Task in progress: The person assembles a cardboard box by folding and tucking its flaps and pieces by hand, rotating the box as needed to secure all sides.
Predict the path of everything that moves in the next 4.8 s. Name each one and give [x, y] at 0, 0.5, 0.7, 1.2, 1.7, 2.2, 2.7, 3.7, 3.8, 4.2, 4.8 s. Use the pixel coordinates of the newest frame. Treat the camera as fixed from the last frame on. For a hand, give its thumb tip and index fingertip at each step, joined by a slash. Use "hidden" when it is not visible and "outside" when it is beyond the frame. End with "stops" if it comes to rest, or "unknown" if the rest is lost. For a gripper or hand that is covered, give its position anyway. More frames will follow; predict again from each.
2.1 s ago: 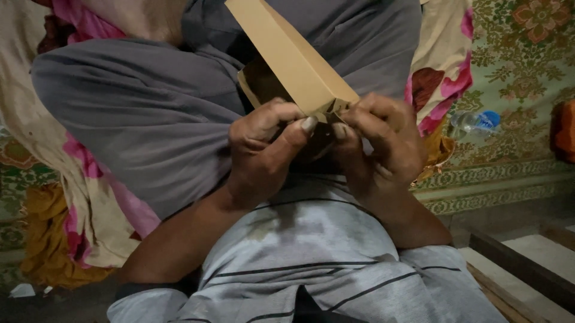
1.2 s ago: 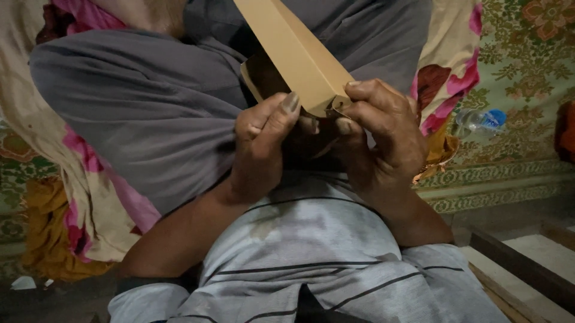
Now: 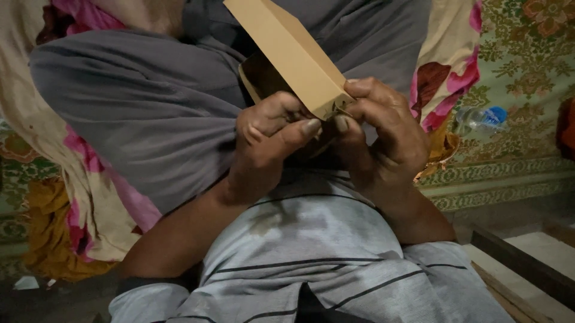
left hand: [308, 130]/[315, 119] [311, 123]/[315, 122] [314, 126]/[321, 117] [313, 127]/[322, 121] [315, 125]/[323, 119] [310, 120]/[316, 115] [315, 123]/[319, 111] [313, 119]/[315, 114] [313, 119]/[316, 111] [308, 118]/[309, 110] [305, 116]/[311, 109]
right hand: [341, 121]/[346, 111] [336, 123]/[344, 116] [349, 120]/[351, 118] [343, 121]/[346, 118] [342, 138]/[348, 122] [352, 140]/[355, 126] [343, 130]/[352, 120] [326, 127]/[339, 122] [326, 127]/[339, 118] [322, 122]/[336, 117] [317, 120]/[332, 116]

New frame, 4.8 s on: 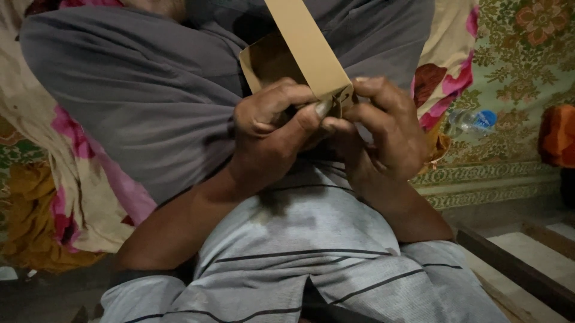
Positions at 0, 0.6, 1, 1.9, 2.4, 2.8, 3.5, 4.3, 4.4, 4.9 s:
brown cardboard clamshell box: [296, 61] [297, 61] [300, 58] [315, 56] [321, 58] [320, 55] [320, 57] [324, 55] [327, 53] [342, 48]
left hand: [317, 111]/[324, 104] [321, 113]/[326, 108] [324, 113]/[327, 105] [341, 107]/[349, 100] [325, 94]/[343, 91] [333, 63]/[329, 94] [341, 82]/[334, 107] [349, 75]/[352, 95] [361, 74]/[364, 91] [387, 88]/[391, 80]
right hand: [328, 116]/[345, 112] [323, 119]/[356, 103] [335, 111]/[352, 100] [349, 96]/[375, 90] [356, 94]/[380, 83] [356, 100]/[373, 84] [357, 103]/[379, 98] [363, 84]/[383, 83] [373, 79]/[392, 81] [423, 59]/[440, 43]

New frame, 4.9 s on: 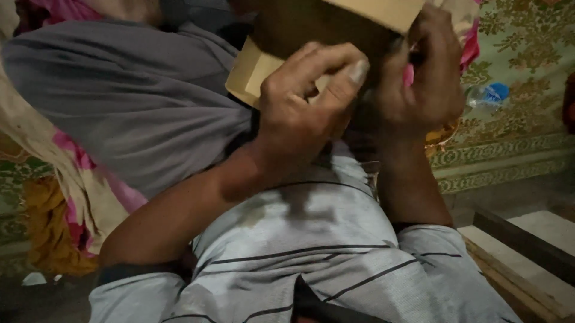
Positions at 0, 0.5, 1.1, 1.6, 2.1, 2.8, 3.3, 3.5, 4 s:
brown cardboard clamshell box: [314, 38] [332, 43] [286, 79] [265, 108] [259, 110] [259, 112] [259, 120] [259, 121] [256, 115]
left hand: [355, 75]/[361, 67] outside outside [267, 79]/[275, 85] [276, 55]/[285, 67] [258, 52]/[270, 61] [263, 42]/[277, 48] [259, 41]/[273, 47] [248, 40]/[264, 50]
right hand: [403, 38]/[416, 19] outside/[434, 14] [365, 3]/[357, 5] [289, 20]/[291, 17] [280, 30]/[281, 28] [277, 28]/[278, 26] [275, 34]/[273, 28] [270, 35]/[270, 28] [280, 21]/[277, 18]

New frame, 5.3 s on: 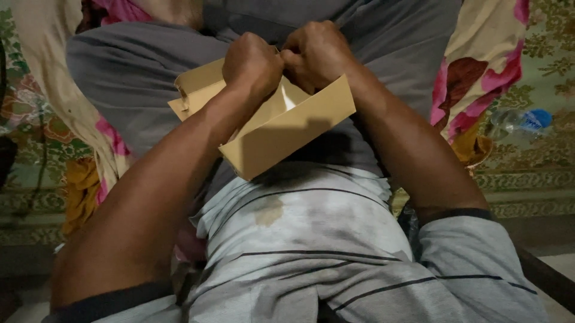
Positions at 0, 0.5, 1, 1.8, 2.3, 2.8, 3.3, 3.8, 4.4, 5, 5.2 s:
brown cardboard clamshell box: [271, 115] [265, 113] [246, 113] [252, 116] [229, 116] [251, 88] [250, 78] [250, 79] [234, 72] [225, 84] [228, 103]
left hand: [274, 56]/[265, 63] [155, 18]/outside [163, 83]/[157, 66] [156, 82]/[145, 68] [131, 74]/[120, 45] [125, 77]/[134, 41] [191, 91]/[178, 71] [192, 89]/[181, 86] [173, 81]/[166, 71] [186, 81]/[170, 67] [204, 87]/[184, 71]
right hand: [288, 54]/[287, 53] [283, 46]/[285, 44] [259, 52]/[260, 48] [267, 64]/[273, 57] [251, 40]/[252, 44] outside/[298, 2] [291, 1]/[298, 9] [301, 1]/[307, 6] outside [241, 74]/[232, 39] [242, 74]/[228, 27]

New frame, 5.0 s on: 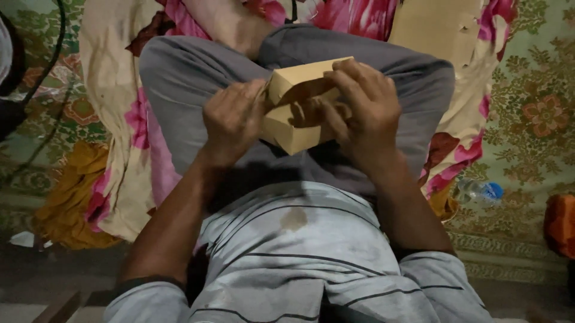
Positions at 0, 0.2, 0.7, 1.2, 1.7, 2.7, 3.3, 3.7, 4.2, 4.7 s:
brown cardboard clamshell box: [304, 104] [305, 119] [323, 125] [340, 121] [348, 98] [355, 80] [390, 86] [395, 88] stops
left hand: [264, 95]/[263, 81] [284, 103]/[283, 87] [299, 109]/[301, 90] [281, 143]/[274, 99] [376, 179]/[379, 160] [399, 131]/[389, 128] [409, 162]/[404, 164] [407, 170]/[403, 173] [400, 171]/[401, 163] [416, 150]/[419, 151]
right hand: [321, 100]/[331, 73] [322, 100]/[330, 64] [354, 86]/[355, 62] [392, 88]/[382, 61] [403, 90]/[431, 62] [385, 132]/[405, 107] [405, 166]/[416, 147] [411, 152]/[425, 150] [429, 152]/[427, 149] [441, 150]/[427, 151]

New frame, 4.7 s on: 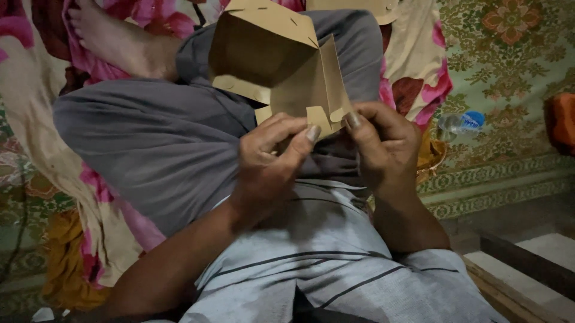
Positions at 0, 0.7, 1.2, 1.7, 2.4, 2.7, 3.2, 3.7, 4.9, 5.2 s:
brown cardboard clamshell box: [279, 70] [277, 72] [271, 72] [268, 74] [271, 75] [266, 76] [264, 76] [268, 79] [274, 82] [265, 84]
left hand: [315, 128]/[322, 127] [303, 129]/[313, 132] [304, 134]/[315, 138] [304, 140]/[312, 137] [297, 138]/[310, 124] [295, 138]/[309, 123] [309, 160]/[305, 131] [307, 150]/[303, 135] [311, 152]/[308, 133] [309, 152]/[303, 125]
right hand: [352, 115]/[343, 120] [347, 136]/[340, 125] [327, 132]/[330, 138] [330, 138]/[326, 134] [325, 144]/[329, 135] [320, 144]/[321, 133] [316, 140]/[319, 131] [326, 127]/[325, 133] [326, 135]/[325, 131] [322, 138]/[319, 132]

